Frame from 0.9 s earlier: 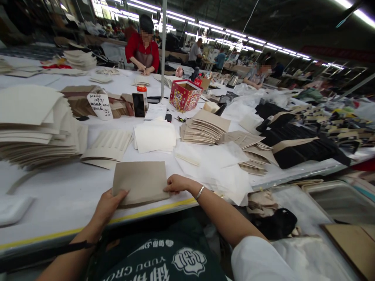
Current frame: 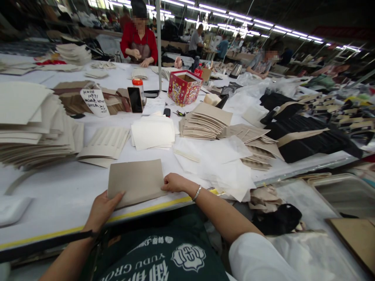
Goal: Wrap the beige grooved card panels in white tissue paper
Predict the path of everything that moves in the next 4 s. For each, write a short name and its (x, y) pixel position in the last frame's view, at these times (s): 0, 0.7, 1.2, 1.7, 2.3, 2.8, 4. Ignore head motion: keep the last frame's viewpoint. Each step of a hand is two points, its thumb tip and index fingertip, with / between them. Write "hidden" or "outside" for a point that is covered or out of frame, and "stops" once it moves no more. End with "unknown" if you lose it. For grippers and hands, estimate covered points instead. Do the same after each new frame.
left hand: (123, 192)/(120, 193) (124, 192)/(121, 193) (119, 197)/(120, 193) (117, 200)/(117, 199) (122, 208)/(136, 200) (144, 201)/(153, 194) (161, 189)/(161, 192)
right hand: (164, 189)/(167, 191) (164, 189)/(166, 190) (164, 189)/(166, 190) (164, 191)/(166, 192) (164, 189)/(166, 190) (163, 189)/(165, 190) (163, 177)/(165, 179)

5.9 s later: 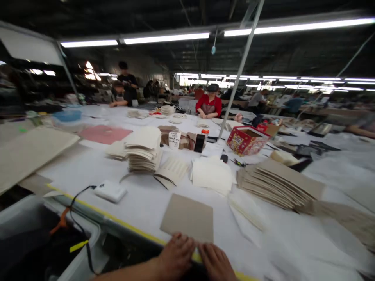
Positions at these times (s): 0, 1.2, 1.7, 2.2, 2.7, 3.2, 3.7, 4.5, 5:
beige cover sheet: (189, 219) (188, 210) (190, 209) (190, 210) (190, 212) (190, 213) (192, 214) stops
left hand: (192, 267)/(198, 247) (187, 230)/(192, 227) (187, 221)/(184, 217) (190, 219)/(186, 211) (185, 206)/(182, 203) (182, 199)/(176, 200) (190, 204)/(191, 198) (184, 205)/(184, 195) (183, 204)/(184, 196)
right hand: (207, 259)/(193, 245) (200, 235)/(195, 225) (208, 229)/(209, 224) (198, 222)/(202, 217) (199, 213)/(203, 212) (204, 209)/(207, 210) (198, 205)/(197, 203) (214, 210)/(208, 203) (208, 233)/(204, 222)

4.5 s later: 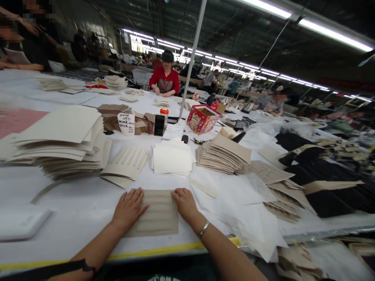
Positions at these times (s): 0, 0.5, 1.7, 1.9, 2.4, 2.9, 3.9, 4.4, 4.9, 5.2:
cream bone folder tool: (203, 188) (203, 188) (203, 188) (201, 182) (190, 186) (185, 194) (156, 216) (191, 203) (200, 224) (193, 218)
left hand: (144, 205)/(144, 193) (143, 205)/(144, 194) (145, 226)/(147, 209) (155, 223)/(150, 203) (149, 223)/(145, 202) (150, 222)/(146, 202) (139, 218)/(143, 204) (138, 217)/(144, 204) (170, 232)/(174, 209) (160, 238)/(167, 212)
right hand: (177, 198)/(171, 193) (172, 224)/(168, 215) (192, 194)/(190, 189) (203, 185)/(201, 182) (192, 179)/(189, 186) (182, 193)/(183, 198) (148, 216)/(148, 220) (187, 201)/(185, 204) (195, 220)/(193, 224) (191, 218)/(188, 220)

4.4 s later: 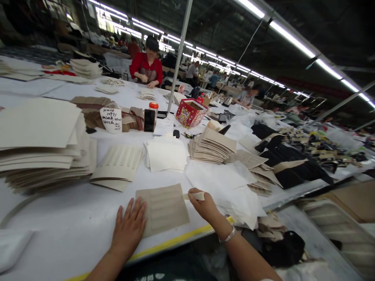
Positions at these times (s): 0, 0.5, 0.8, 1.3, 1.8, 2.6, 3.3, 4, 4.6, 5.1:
beige cover sheet: (162, 209) (159, 209) (163, 214) (163, 216) (165, 216) (165, 214) (165, 213) (165, 215) (163, 217) (163, 218)
cream bone folder tool: (194, 196) (204, 213) (197, 208) (175, 188) (170, 183) (181, 203) (172, 192) (164, 192) (162, 193) (156, 195)
left hand: (142, 218)/(145, 204) (176, 226)/(177, 204) (168, 233)/(170, 208) (164, 233)/(156, 203) (164, 235)/(158, 201) unknown
right hand: (191, 195)/(189, 198) (200, 211)/(198, 214) (197, 210)/(193, 212) (174, 193)/(173, 196) (168, 187)/(168, 189) (176, 204)/(179, 208) (170, 194)/(170, 200) (162, 196)/(163, 198) (159, 196)/(160, 199) (153, 200)/(155, 201)

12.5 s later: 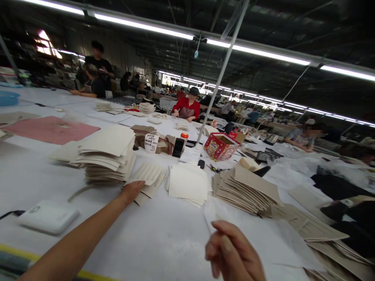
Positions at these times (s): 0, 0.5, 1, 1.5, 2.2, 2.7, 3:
grooved card panel: (146, 177) (165, 243) stops
beige cover sheet with white back: (188, 183) (188, 183) (189, 180) (189, 183) (186, 190) (173, 200) (163, 208)
translucent white paper sheet: (188, 183) (188, 183) (189, 180) (189, 183) (186, 190) (195, 201) (252, 241)
left hand: (140, 184)/(145, 183) (135, 249)/(144, 250) (163, 201)/(165, 198) (172, 191)/(172, 193) (168, 209)/(174, 201) unknown

